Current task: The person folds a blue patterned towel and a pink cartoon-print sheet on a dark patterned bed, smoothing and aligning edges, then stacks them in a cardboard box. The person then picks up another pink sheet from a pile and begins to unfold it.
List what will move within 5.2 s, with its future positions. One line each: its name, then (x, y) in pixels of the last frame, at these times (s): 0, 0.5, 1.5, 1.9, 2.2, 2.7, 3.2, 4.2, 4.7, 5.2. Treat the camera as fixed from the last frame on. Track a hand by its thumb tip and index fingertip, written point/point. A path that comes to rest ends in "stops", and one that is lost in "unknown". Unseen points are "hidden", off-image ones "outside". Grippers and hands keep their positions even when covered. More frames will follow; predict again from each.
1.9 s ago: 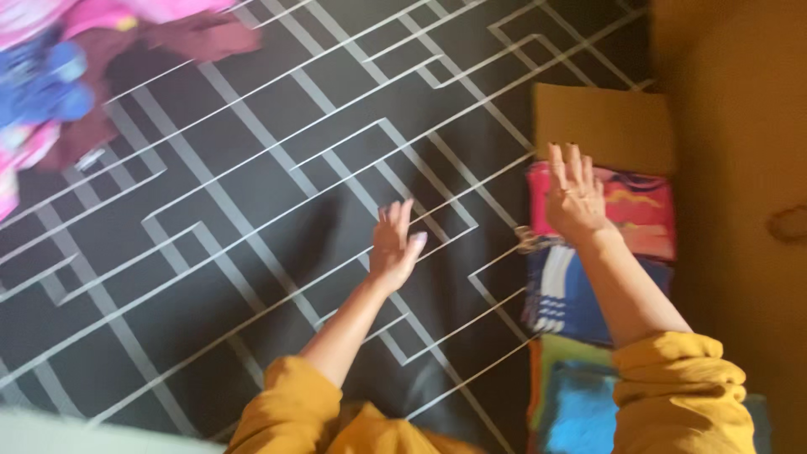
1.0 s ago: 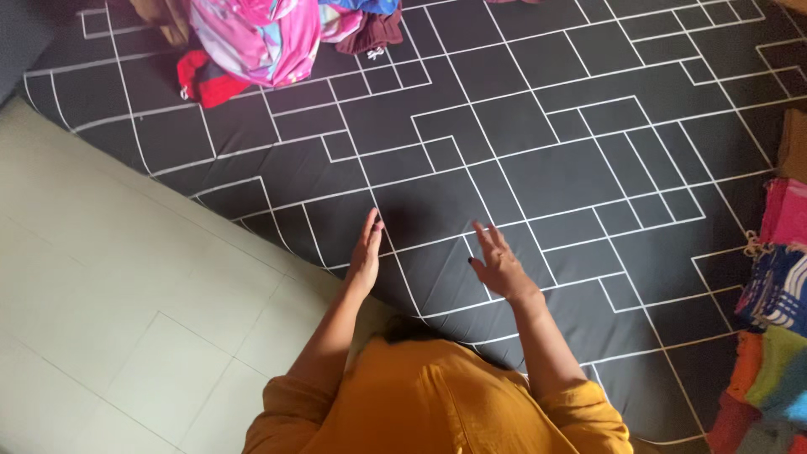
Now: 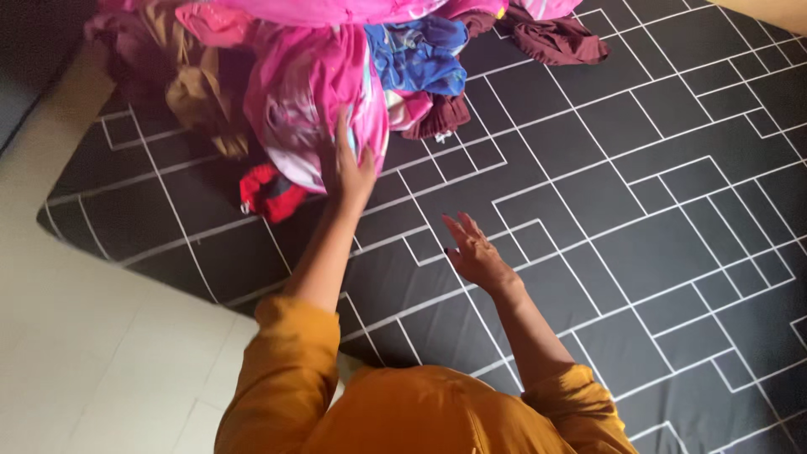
large pink cartoon-print sheet: (315, 88) (347, 117) (387, 179) (380, 184) (387, 187) (502, 208) (530, 209) (426, 168) (434, 201) (437, 180)
pink pony-print bolster cover: hidden hidden hidden hidden hidden hidden hidden outside (530, 208) (534, 271)
left hand: (367, 146)/(339, 109) (396, 253)/(389, 235) (246, 193)/(226, 185) (219, 172)/(165, 169) (267, 208)/(248, 197) (347, 202)/(318, 185) (478, 229)/(486, 227) (454, 212)/(453, 177) (411, 154)/(400, 114) (539, 224)/(503, 194)
right hand: (449, 251)/(447, 215) (433, 174)/(436, 156) (562, 235)/(575, 227) (525, 204)/(529, 191) (316, 201)/(332, 180) (699, 268)/(704, 259) (578, 253)/(633, 227) outside (572, 318)/(565, 306) (588, 422)/(575, 408)

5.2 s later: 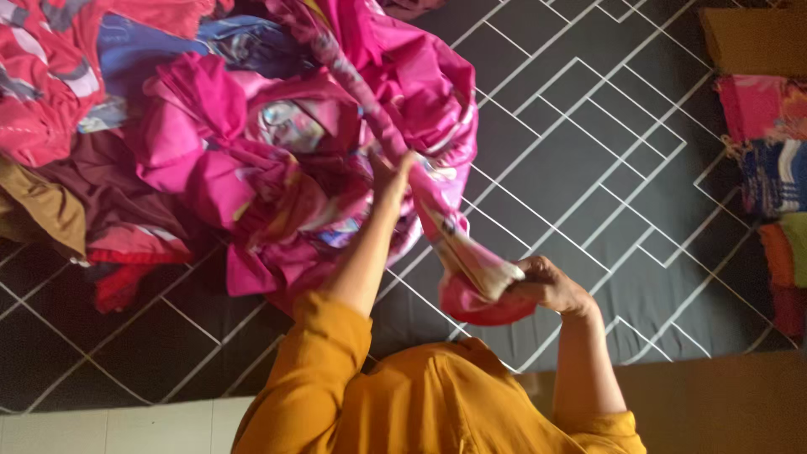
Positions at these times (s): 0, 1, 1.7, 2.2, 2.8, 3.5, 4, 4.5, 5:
pink pony-print bolster cover: (422, 195) (525, 262) (550, 177) (571, 199) (638, 274) (668, 286) (699, 299) (643, 293) (645, 290)
left hand: (410, 153)/(369, 143) (494, 208)/(506, 207) (550, 234)/(545, 235) (562, 221)/(551, 210) (623, 378)/(642, 386) (660, 234)/(654, 214) (666, 433)/(624, 416) (640, 252)/(622, 234) (671, 309)/(655, 295)
right hand: (518, 291)/(504, 286) (579, 304)/(566, 264) (605, 205)/(607, 184) (688, 233)/(685, 232) (654, 219)/(644, 205) (688, 218)/(672, 198) (697, 201)/(675, 178) (690, 202)/(662, 176) (666, 204)/(632, 177)

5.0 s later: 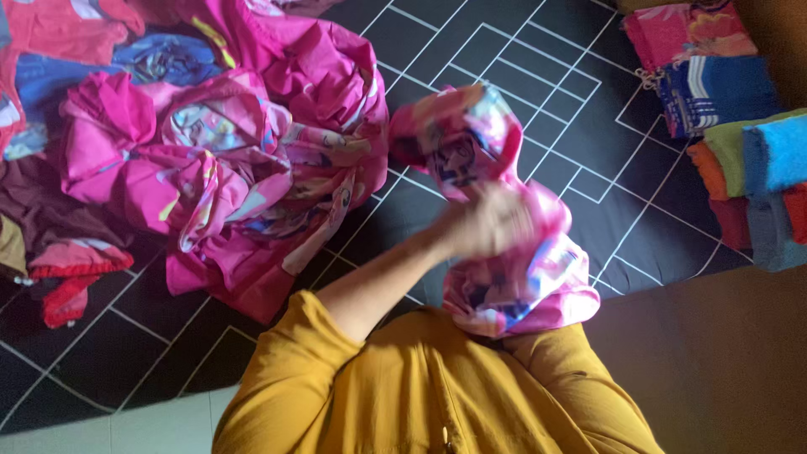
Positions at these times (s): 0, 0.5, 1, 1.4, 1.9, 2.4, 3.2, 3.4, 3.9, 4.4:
pink pony-print bolster cover: (504, 214) (514, 219) (463, 212) (428, 188) (402, 205) (373, 200) (363, 188) (391, 175) (390, 173) (394, 193)
left hand: (532, 229)/(525, 221) (536, 280)/(548, 264) (418, 170)/(420, 150) (313, 192)/(308, 178) (240, 192)/(214, 185) (342, 250)/(307, 263) (206, 220)/(203, 187) (234, 192)/(219, 183) (374, 194)/(359, 175) (326, 197)/(319, 195)
right hand: (495, 129)/(471, 111) (478, 137)/(448, 121) (412, 172)/(373, 175) (495, 188)/(482, 156) (546, 177)/(543, 167) (470, 191)/(468, 183) (545, 139)/(539, 143) (558, 137)/(565, 132) (392, 168)/(388, 154) (404, 216)/(390, 201)

